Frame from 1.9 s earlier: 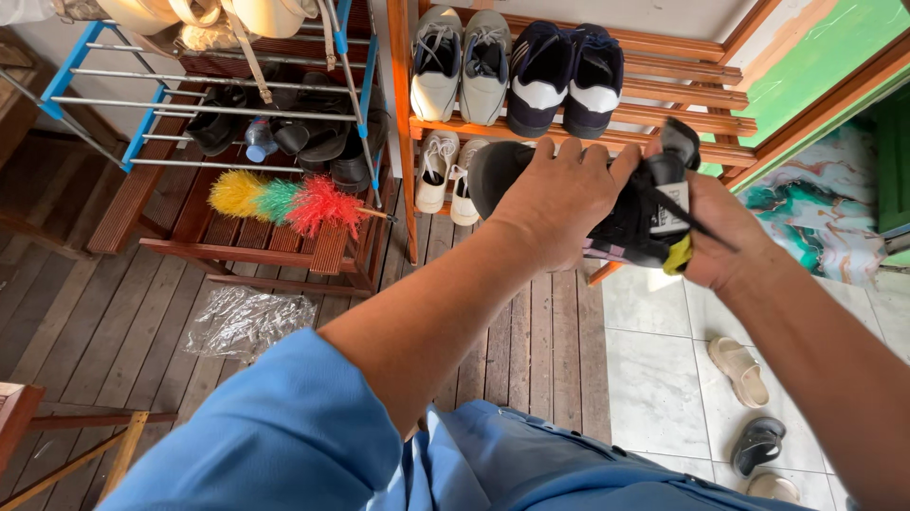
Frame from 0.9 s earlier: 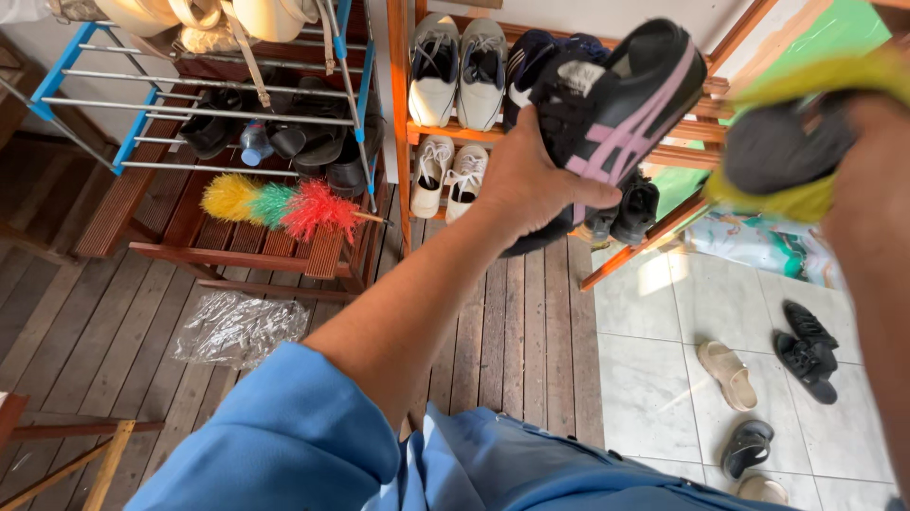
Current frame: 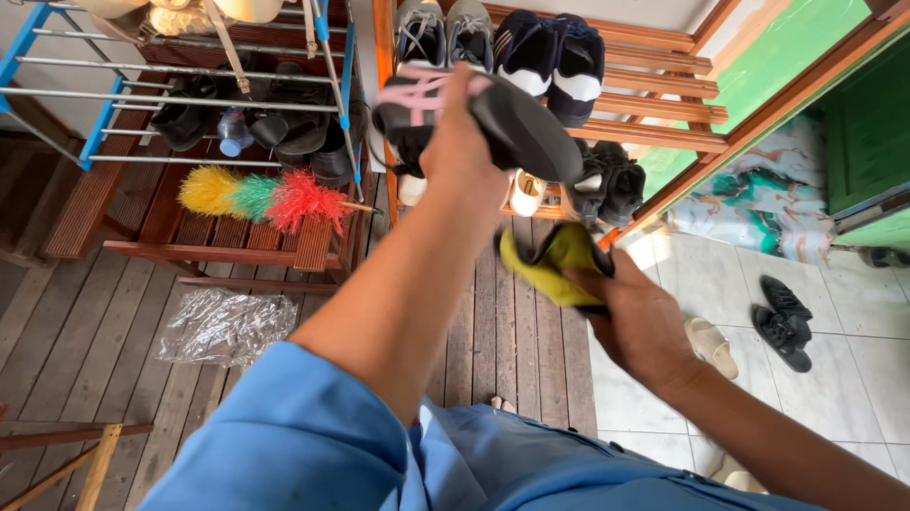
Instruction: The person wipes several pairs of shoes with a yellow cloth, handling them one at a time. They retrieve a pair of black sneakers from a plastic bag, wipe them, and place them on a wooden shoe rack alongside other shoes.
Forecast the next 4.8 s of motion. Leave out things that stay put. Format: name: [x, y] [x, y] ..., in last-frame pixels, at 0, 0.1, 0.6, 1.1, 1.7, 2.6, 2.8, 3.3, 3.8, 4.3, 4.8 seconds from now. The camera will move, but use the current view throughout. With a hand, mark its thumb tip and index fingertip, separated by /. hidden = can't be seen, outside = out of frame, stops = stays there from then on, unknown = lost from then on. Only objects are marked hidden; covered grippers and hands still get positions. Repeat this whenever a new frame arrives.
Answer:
black sneaker with pink stripes: [476, 125] [472, 127] [491, 121] [500, 193] [612, 146] [643, 75] [638, 67] [639, 59] [639, 55] [637, 71] [637, 71]
yellow and black cloth: [555, 265] [629, 342] [579, 318] [604, 310] [650, 304] [656, 168] [650, 157] [643, 150] [642, 152] [602, 176] [485, 164]
left hand: [474, 70]/[483, 104] [449, 63]/[478, 82] [494, 91]/[522, 109] [473, 216]/[521, 143] [602, 211]/[681, 154] [610, 131]/[606, 117] [620, 126]/[609, 117] [630, 121]/[615, 111] [613, 133]/[605, 128] [599, 167]/[583, 148] [448, 101]/[438, 95]
right hand: [592, 315]/[574, 269] [632, 315]/[601, 290] [583, 281]/[556, 266] [623, 218]/[587, 247] [659, 236]/[643, 257] [651, 102]/[641, 124] [655, 92]/[638, 110] [655, 87]/[637, 103] [650, 76]/[627, 110] [593, 126]/[580, 142] [486, 141]/[468, 142]

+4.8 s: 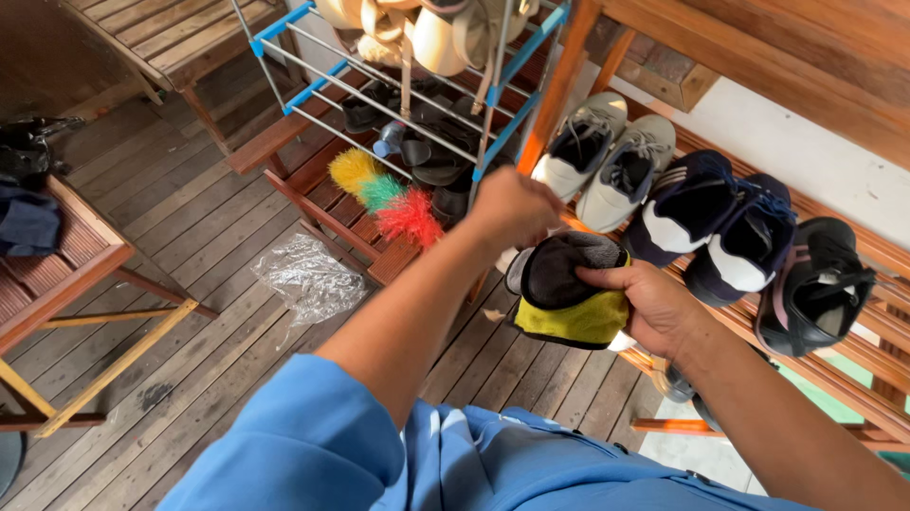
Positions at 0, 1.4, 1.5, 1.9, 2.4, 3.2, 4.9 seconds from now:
black sneaker with pink stripes: hidden [462, 145] [489, 163] [693, 318] [698, 334] [626, 340] [648, 220]
yellow and black cloth: [569, 291] [522, 285] [546, 311] [670, 431] [710, 493] [772, 425] [673, 460]
left hand: [566, 218]/[561, 206] [405, 245]/[412, 249] [471, 281]/[475, 280] [682, 340]/[664, 331] [681, 284]/[717, 309] [672, 378]/[678, 394] [585, 153]/[643, 166]
right hand: [581, 272]/[566, 262] [487, 231]/[495, 223] [519, 256]/[524, 243] [609, 400]/[635, 392] [757, 443]/[781, 431] [740, 460]/[749, 421] [717, 462]/[722, 449]

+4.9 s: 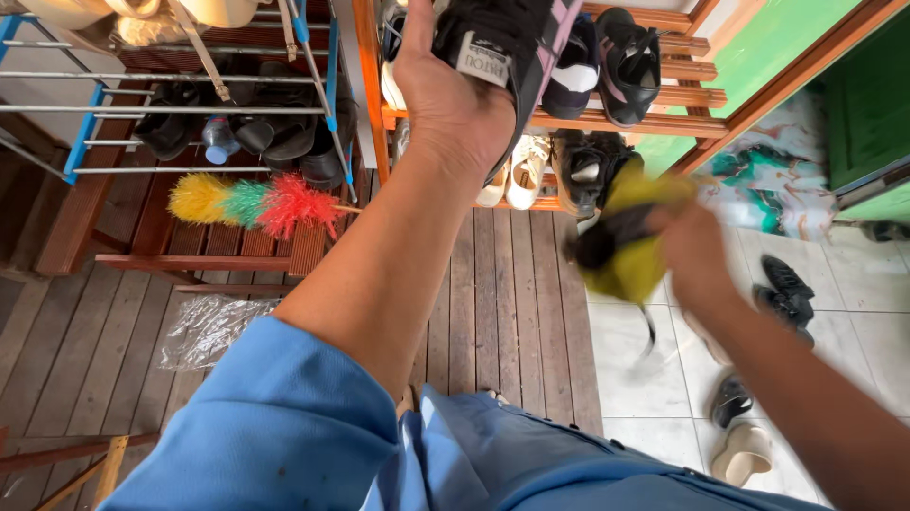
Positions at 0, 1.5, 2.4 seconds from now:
black sneaker with pink stripes: [505, 43] [539, 139] [555, 115]
yellow and black cloth: [626, 238] [626, 131] [706, 69]
left hand: [418, 7]/outside [614, 186]/[610, 149] [618, 169]/[637, 125]
right hand: [654, 216]/[651, 206] [668, 219]/[648, 168] [684, 203]/[677, 125]

